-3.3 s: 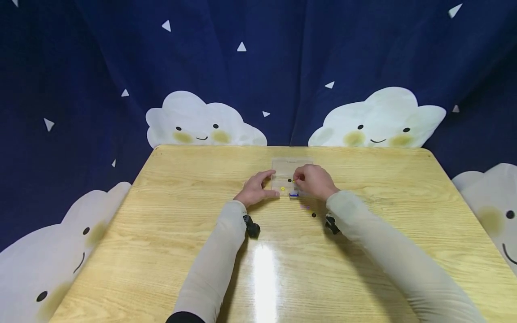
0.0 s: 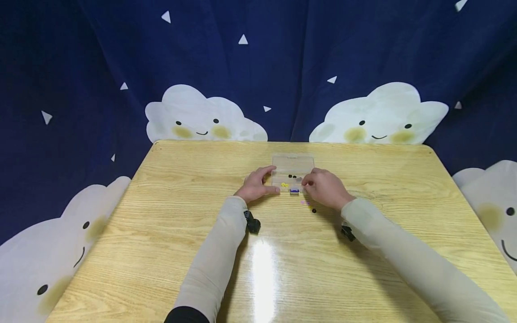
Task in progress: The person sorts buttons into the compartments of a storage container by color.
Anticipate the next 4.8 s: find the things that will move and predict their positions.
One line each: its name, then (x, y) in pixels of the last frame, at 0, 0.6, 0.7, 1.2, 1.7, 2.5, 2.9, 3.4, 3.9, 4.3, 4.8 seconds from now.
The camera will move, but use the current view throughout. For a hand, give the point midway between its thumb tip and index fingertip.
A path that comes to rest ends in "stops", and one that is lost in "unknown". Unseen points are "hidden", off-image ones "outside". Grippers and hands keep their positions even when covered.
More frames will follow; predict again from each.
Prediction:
small pink button: (305, 202) hidden hidden hidden hidden (304, 202) (305, 201) (305, 200) (306, 197) (308, 194) (310, 190)
right hand: (306, 186) (304, 202) (304, 202) (305, 203) (304, 202) (307, 203) (308, 203) (307, 200) (308, 196) (310, 194) (313, 190)

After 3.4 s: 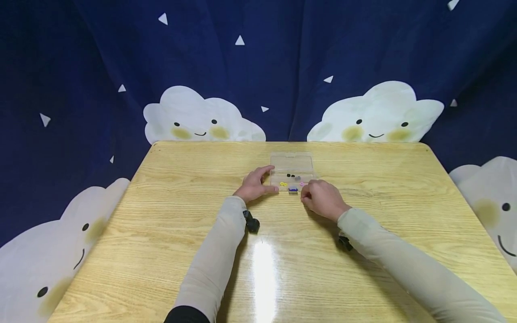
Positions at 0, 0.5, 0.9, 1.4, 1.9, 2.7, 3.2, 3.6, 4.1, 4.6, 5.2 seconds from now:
small pink button: (303, 199) (304, 196) (306, 193) (308, 189) (311, 185) (312, 182) (309, 181) stops
right hand: (305, 199) (306, 195) (309, 192) (311, 189) (315, 185) (316, 179) (313, 179) (312, 179) (310, 180) (312, 179) (316, 178)

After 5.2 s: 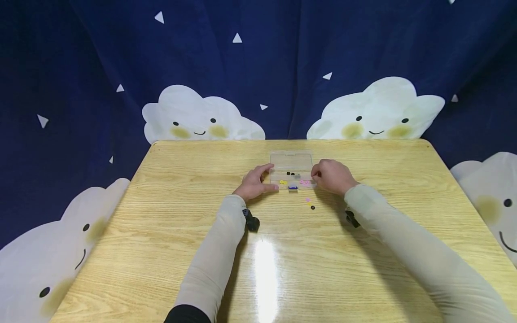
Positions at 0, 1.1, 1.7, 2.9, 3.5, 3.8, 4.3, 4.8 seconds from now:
small black button: (313, 207) (313, 207) (313, 207) (312, 206) (312, 206) (312, 207) (313, 205) (323, 189)
right hand: (316, 176) (317, 199) (316, 208) (316, 207) (317, 207) (316, 208) (316, 205) (326, 189)

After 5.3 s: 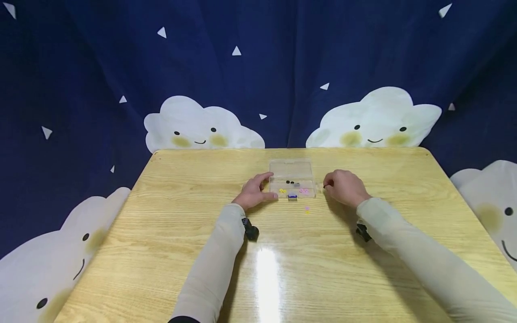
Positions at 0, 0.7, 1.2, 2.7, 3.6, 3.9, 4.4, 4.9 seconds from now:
small black button: (325, 187) (321, 180) (313, 175) (291, 182) hidden hidden hidden (299, 182)
right hand: (327, 187) (324, 179) (316, 175) (295, 179) (294, 181) (293, 183) (297, 192) (304, 201)

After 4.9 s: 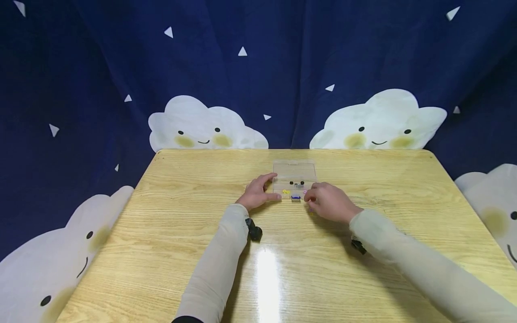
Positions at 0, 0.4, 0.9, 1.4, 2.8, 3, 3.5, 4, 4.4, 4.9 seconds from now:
small pink button: hidden hidden hidden hidden (314, 210) (313, 211) (317, 207) (321, 198) (329, 191) (330, 186)
right hand: (308, 202) (311, 209) (314, 209) (313, 210) (318, 212) (317, 211) (320, 208) (325, 198) (332, 191) (333, 185)

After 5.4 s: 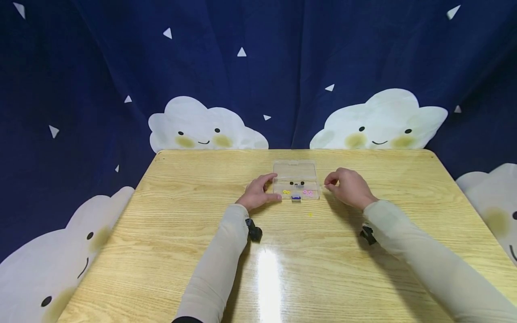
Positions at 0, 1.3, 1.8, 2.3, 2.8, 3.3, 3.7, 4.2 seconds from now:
small pink button: (325, 186) (308, 189) stops
right hand: (328, 186) (311, 189) (312, 189) (311, 190) (310, 190) (315, 192) (317, 194) (315, 203)

